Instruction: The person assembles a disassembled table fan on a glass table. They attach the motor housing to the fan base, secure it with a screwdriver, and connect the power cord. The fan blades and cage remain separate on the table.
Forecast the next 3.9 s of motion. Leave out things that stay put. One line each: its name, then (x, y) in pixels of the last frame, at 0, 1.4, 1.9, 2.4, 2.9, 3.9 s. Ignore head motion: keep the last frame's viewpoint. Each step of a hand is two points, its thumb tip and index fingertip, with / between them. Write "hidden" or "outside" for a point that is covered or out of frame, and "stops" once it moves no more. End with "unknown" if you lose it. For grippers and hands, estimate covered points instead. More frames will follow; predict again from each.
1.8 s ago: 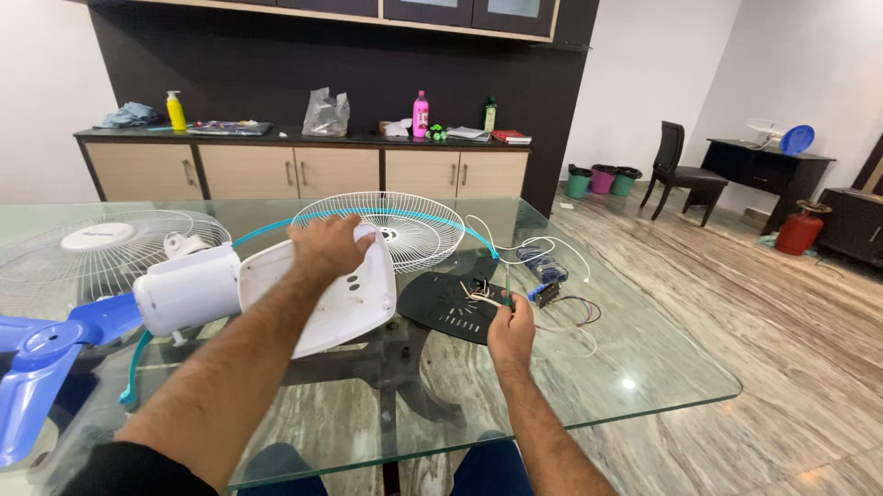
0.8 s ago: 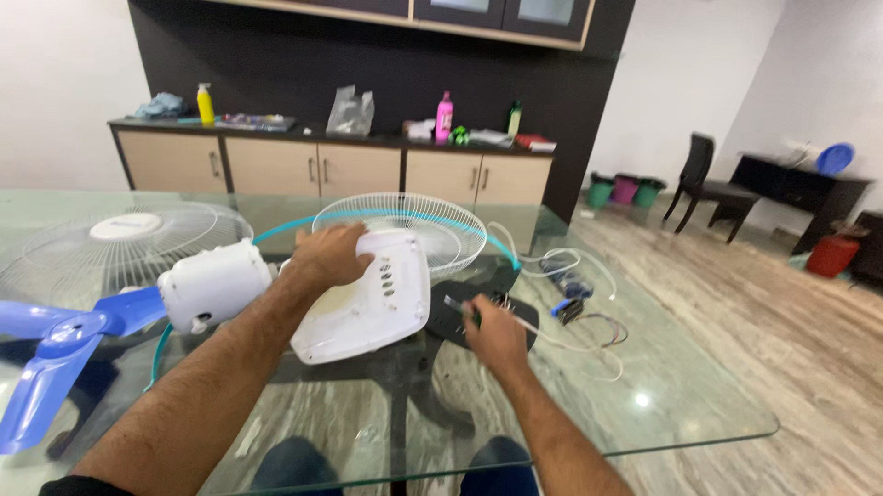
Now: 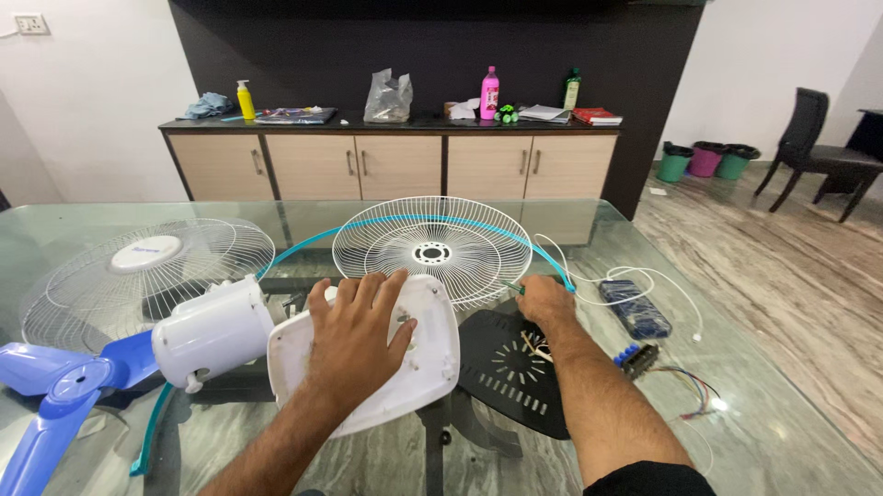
white plastic fan base: (367, 353) (367, 268) (363, 223) (379, 248) (391, 316) (391, 306)
green-handled screwdriver: (517, 288) (395, 290) (350, 280) (364, 292) (379, 357) (368, 351)
left hand: (410, 327)/(399, 272) (303, 213)/(285, 185) (307, 240)/(287, 224) (335, 267)/(318, 252) (321, 318)/(320, 291) (324, 325)/(316, 290)
right hand: (517, 300)/(520, 289) (379, 282)/(384, 271) (344, 286)/(347, 273) (354, 297)/(358, 291) (366, 360)/(365, 352) (361, 359)/(362, 346)

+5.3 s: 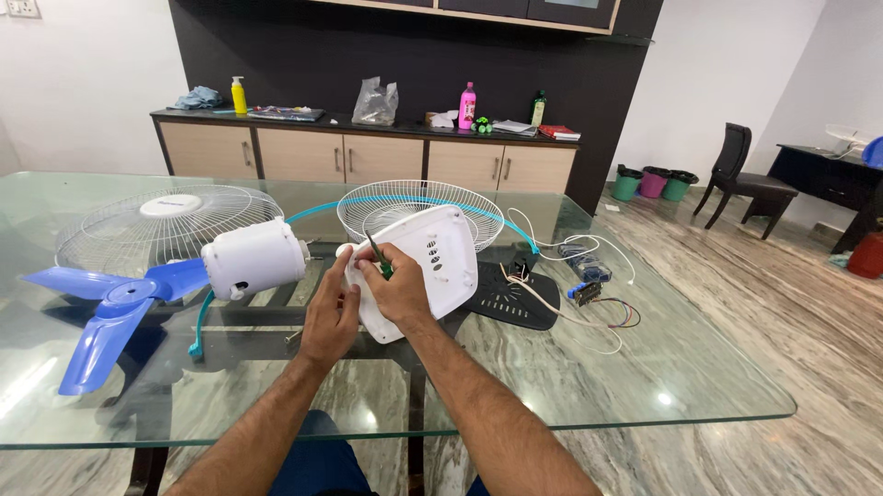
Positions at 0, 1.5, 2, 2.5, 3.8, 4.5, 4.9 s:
green-handled screwdriver: (381, 259) (349, 262) (353, 276) (347, 273) (403, 272) (397, 265) (384, 261)
left hand: (354, 286)/(346, 246) (351, 293)/(347, 252) (354, 289)/(348, 249) (355, 292)/(347, 252) (367, 265)/(370, 251) stops
right hand: (362, 263)/(359, 258) (354, 261)/(365, 282) (358, 265)/(366, 263) (355, 266)/(367, 270) (393, 275)/(392, 263) (392, 270)/(396, 270) (389, 266)/(402, 277)

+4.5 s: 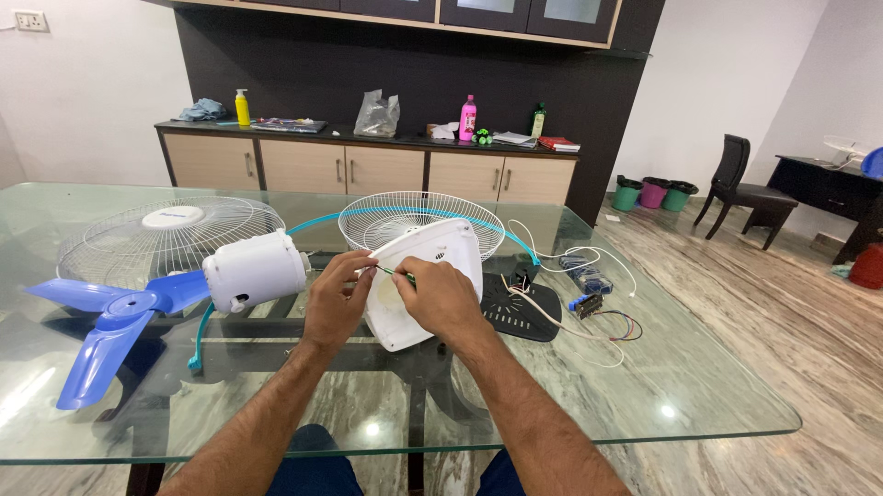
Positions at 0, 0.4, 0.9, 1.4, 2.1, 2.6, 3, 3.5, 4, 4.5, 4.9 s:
green-handled screwdriver: (402, 276) (389, 271) (386, 271) (384, 270) (382, 267) (386, 274) (381, 269) (388, 275) (385, 271) (381, 271) (390, 279)
right hand: (397, 281)/(401, 280) (393, 276)/(407, 287) (389, 274)/(404, 278) (389, 280)/(400, 276) (401, 281)/(398, 269) (397, 279)/(391, 290) (395, 283)/(399, 273) (389, 274)/(388, 283) (404, 281)/(406, 276) (394, 281)/(398, 278) (390, 274)/(383, 290)

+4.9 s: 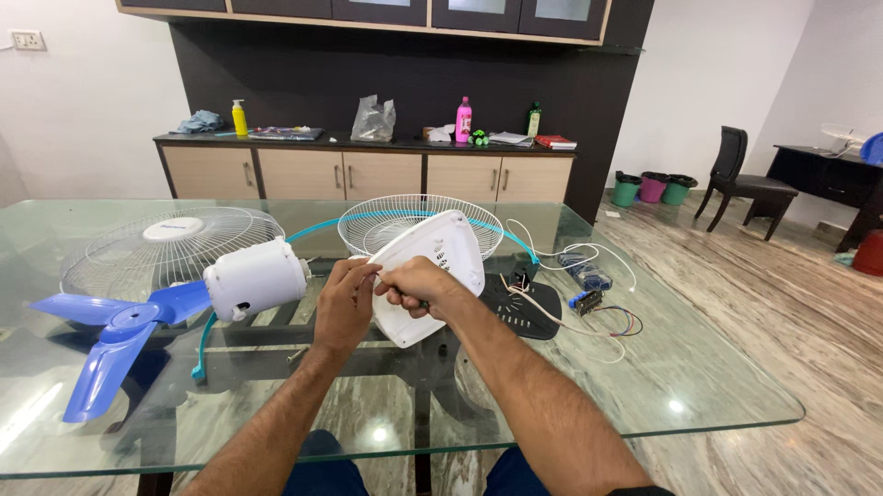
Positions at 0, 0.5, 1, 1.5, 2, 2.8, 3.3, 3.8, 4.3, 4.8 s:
white plastic fan base: (426, 277) (428, 275) (431, 275) (431, 273) (430, 275) (397, 272) (392, 278) (394, 276) stops
green-handled screwdriver: (385, 282) (374, 274) (406, 289) (412, 291) (419, 294) (479, 306) (476, 320) (463, 320) stops
left hand: (371, 277)/(378, 265) (377, 280)/(373, 261) (377, 281)/(373, 261) (378, 282)/(375, 263) (375, 282)/(370, 263) (347, 295)/(342, 289) (338, 291)/(334, 285) (341, 291)/(334, 280) (340, 290)/(333, 277) (352, 292)/(326, 270)
right hand: (385, 278)/(379, 293) (389, 288)/(394, 286) (387, 272)/(381, 291) (385, 280)/(388, 278) (394, 275)/(387, 288) (478, 321)/(484, 290) (472, 322)/(470, 305) (471, 331)/(460, 318) (478, 339)/(464, 334) (482, 338)/(465, 322)

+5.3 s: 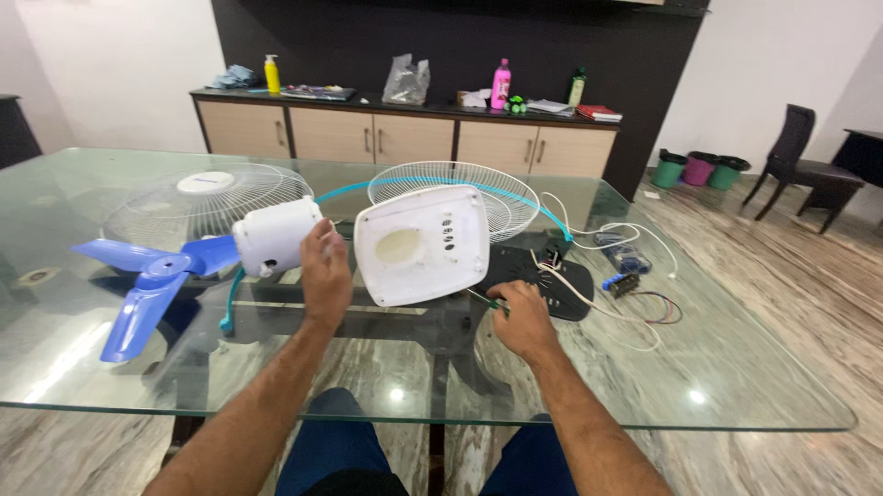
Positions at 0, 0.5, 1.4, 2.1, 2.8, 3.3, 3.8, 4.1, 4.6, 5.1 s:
white plastic fan base: (422, 245) (422, 245) (412, 246) (403, 252) (407, 251) stops
left hand: (338, 236)/(325, 217) (319, 309)/(315, 305) (360, 254)/(358, 252) (338, 251)/(347, 255) (346, 254)/(352, 260) (346, 255)/(352, 258) (347, 254)/(354, 257) stops
right hand: (500, 307)/(491, 292) (501, 310)/(493, 295) (491, 312)/(493, 301) (498, 296)/(503, 294) (492, 296)/(498, 301) (486, 297)/(493, 296) (486, 293)/(494, 302) (483, 298)/(492, 295) (483, 299)/(493, 297) (486, 291)/(499, 309)

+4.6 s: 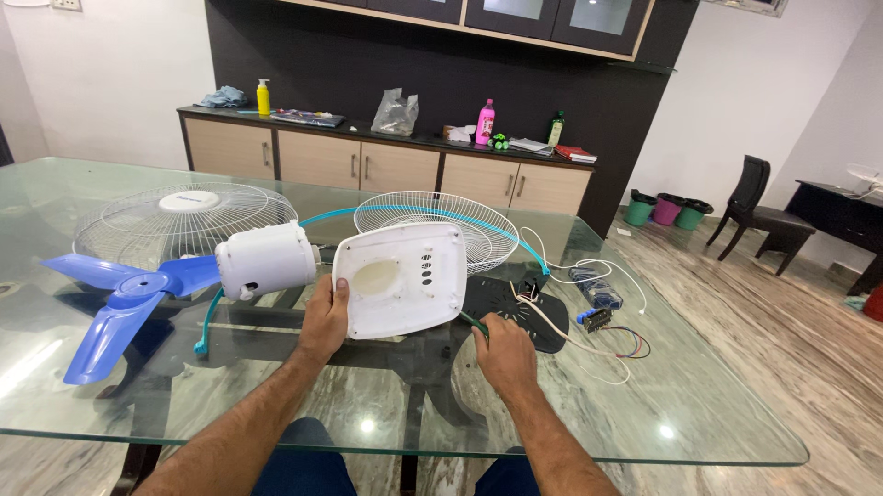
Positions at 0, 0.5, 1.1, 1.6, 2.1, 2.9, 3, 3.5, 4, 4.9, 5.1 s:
white plastic fan base: (400, 280) (403, 280) (411, 277) (415, 282) (416, 282) stops
green-handled screwdriver: (476, 324) (472, 320) (464, 300) (387, 272) (387, 276) (386, 268) (387, 268) (387, 265) (385, 269) (453, 287) (482, 309)
left hand: (341, 280)/(346, 287) (346, 280)/(350, 285) (356, 275)/(349, 258) (364, 268)/(361, 244) (367, 268)/(363, 243) (373, 267)/(369, 242) (373, 270)/(368, 244) (374, 269)/(370, 242) (377, 270)/(372, 241) (348, 275)/(347, 251) (343, 290)/(343, 283)
right hand: (474, 330)/(484, 328) (477, 322)/(489, 341) (459, 303)/(465, 289) (392, 286)/(389, 268) (393, 288)/(390, 270) (390, 279)/(394, 281) (389, 274)/(390, 274) (398, 271)/(386, 277) (399, 291)/(397, 279) (452, 293)/(443, 292) (481, 308)/(481, 301)

